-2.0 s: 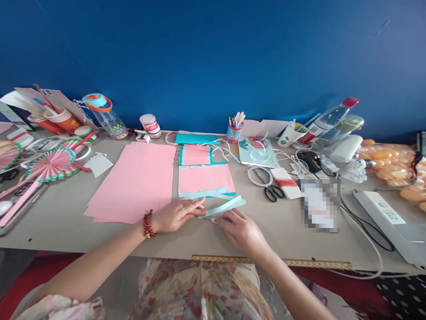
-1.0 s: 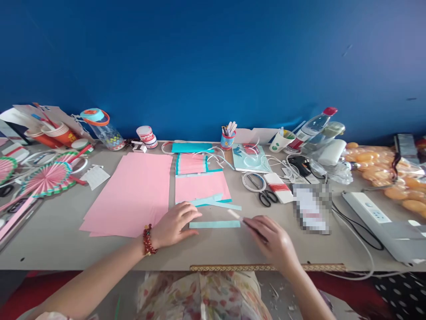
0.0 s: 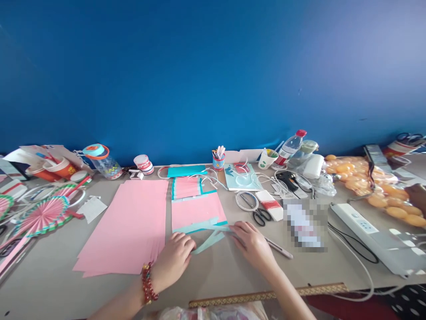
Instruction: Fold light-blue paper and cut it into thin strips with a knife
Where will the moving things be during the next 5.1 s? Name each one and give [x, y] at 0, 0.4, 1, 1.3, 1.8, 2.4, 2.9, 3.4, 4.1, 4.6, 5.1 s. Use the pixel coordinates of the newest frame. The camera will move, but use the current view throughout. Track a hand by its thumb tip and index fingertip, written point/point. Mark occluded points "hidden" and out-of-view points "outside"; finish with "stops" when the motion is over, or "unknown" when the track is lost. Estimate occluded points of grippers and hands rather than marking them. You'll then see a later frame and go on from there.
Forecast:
bunch of light-blue paper strips: [208, 229] [203, 228] [201, 227] [201, 226] [201, 229] [204, 230] [203, 228] [201, 230] [199, 215] [186, 170] [186, 189]
single light-blue paper strip: [220, 228] [217, 231] [217, 231] [216, 232] [216, 230] [217, 232] hidden hidden [203, 216] stops
left hand: [186, 253]/[194, 253] [176, 232]/[185, 232] [179, 232]/[186, 231] [178, 233]/[189, 230] [181, 234]/[190, 230] [182, 236]/[192, 230] [183, 236]/[192, 231] [185, 235]/[190, 231] [187, 216]/[190, 217] [185, 169]/[184, 170] [177, 188]/[181, 187]
right hand: [236, 235]/[229, 228] [235, 235]/[228, 234] [233, 235]/[226, 235] [231, 235]/[225, 235] [231, 236]/[226, 236] [231, 238]/[222, 233] [222, 227]/[216, 220] [216, 230]/[212, 226] [215, 214]/[209, 209] [217, 220]/[209, 215] [217, 220]/[209, 216]

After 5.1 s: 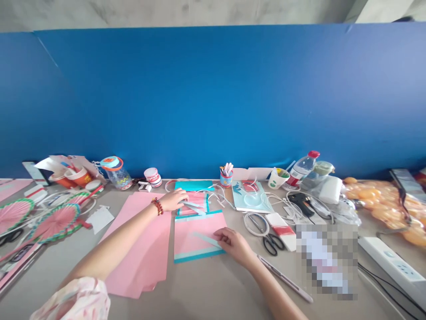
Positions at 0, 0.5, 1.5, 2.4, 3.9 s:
bunch of light-blue paper strips: [192, 205] [193, 207] [185, 185] [177, 186] [177, 186]
single light-blue paper strip: [207, 239] [208, 240] [207, 240] [206, 275] [210, 269]
left hand: [183, 203]/[186, 203] [188, 208]/[188, 205] [179, 185]/[182, 183] [189, 269]/[190, 272] [197, 254]/[199, 252]
right hand: [222, 243]/[214, 237] [223, 244]/[214, 238] [224, 245]/[215, 239] [230, 276]/[223, 277] [232, 276]/[226, 276]

